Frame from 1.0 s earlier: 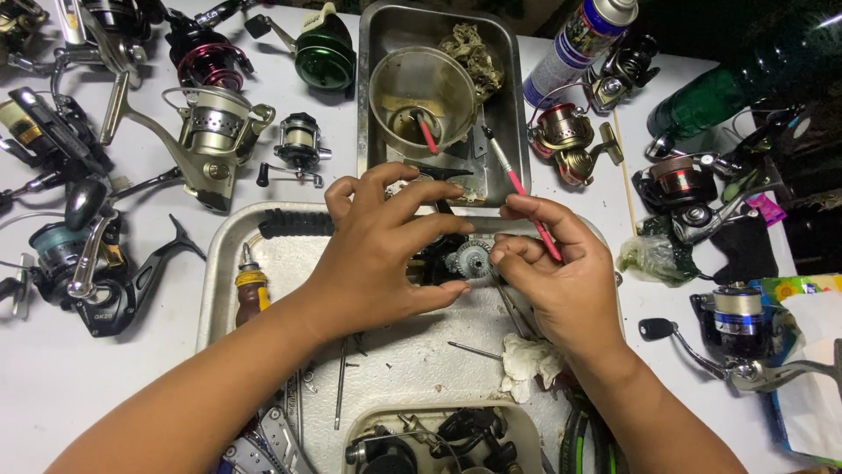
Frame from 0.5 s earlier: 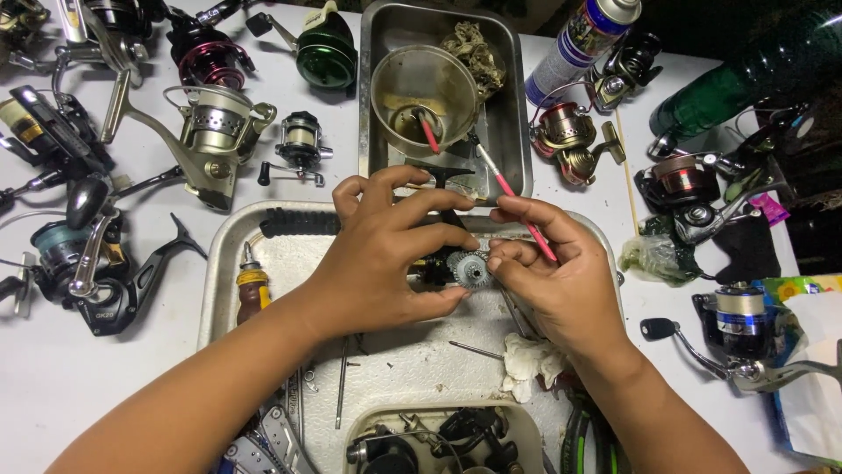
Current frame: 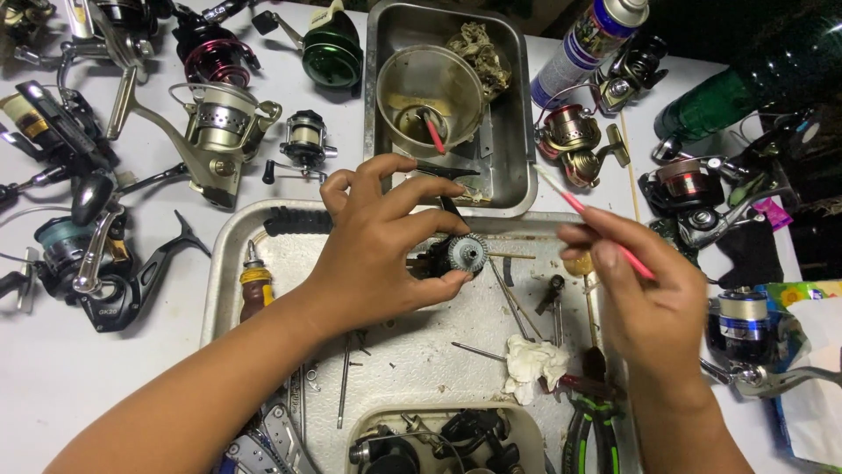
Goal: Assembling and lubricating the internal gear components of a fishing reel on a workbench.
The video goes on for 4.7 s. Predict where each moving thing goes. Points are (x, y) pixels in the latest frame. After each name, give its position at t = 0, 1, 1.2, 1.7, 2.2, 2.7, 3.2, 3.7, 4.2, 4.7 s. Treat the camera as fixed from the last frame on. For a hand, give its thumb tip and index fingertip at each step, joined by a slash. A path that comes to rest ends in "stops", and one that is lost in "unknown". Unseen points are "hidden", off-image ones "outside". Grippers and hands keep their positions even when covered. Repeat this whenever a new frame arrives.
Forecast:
pink-handled small paintbrush: (592, 221) (570, 277) (578, 281) (576, 287) (574, 297) (579, 274) (571, 290) (562, 293) (570, 290) (570, 291)
right hand: (598, 252)/(589, 218) (579, 283)/(573, 271) (588, 287)/(582, 274) (585, 297)/(576, 287) (586, 306)/(575, 296) (592, 278)/(590, 266) (577, 300)/(575, 290) (566, 300)/(563, 310) (569, 298)/(572, 308) (569, 299)/(572, 306)

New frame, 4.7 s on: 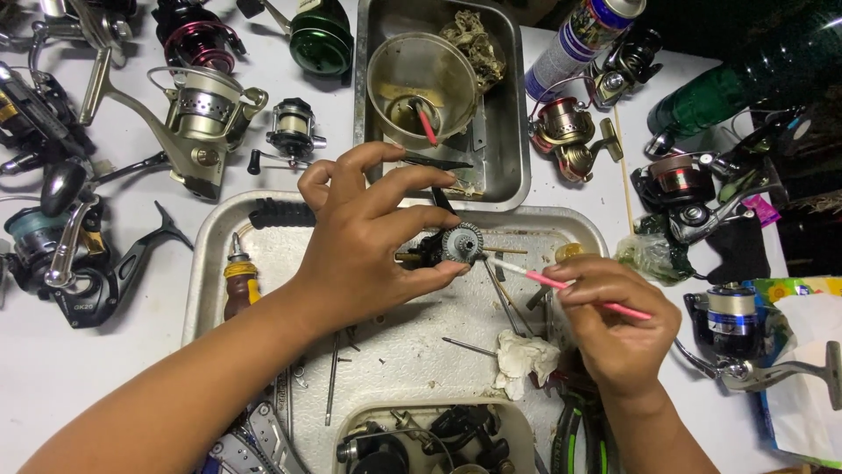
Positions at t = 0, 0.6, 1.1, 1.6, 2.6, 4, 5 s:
pink-handled small paintbrush: (563, 287) (566, 286) (556, 313) (568, 298) (551, 312) (548, 317) (698, 263)
right hand: (562, 295)/(564, 302) (571, 296)/(568, 292) (561, 318)/(555, 313) (575, 303)/(573, 299) (555, 318)/(549, 312) (551, 327)/(548, 318) (728, 275)/(716, 254)

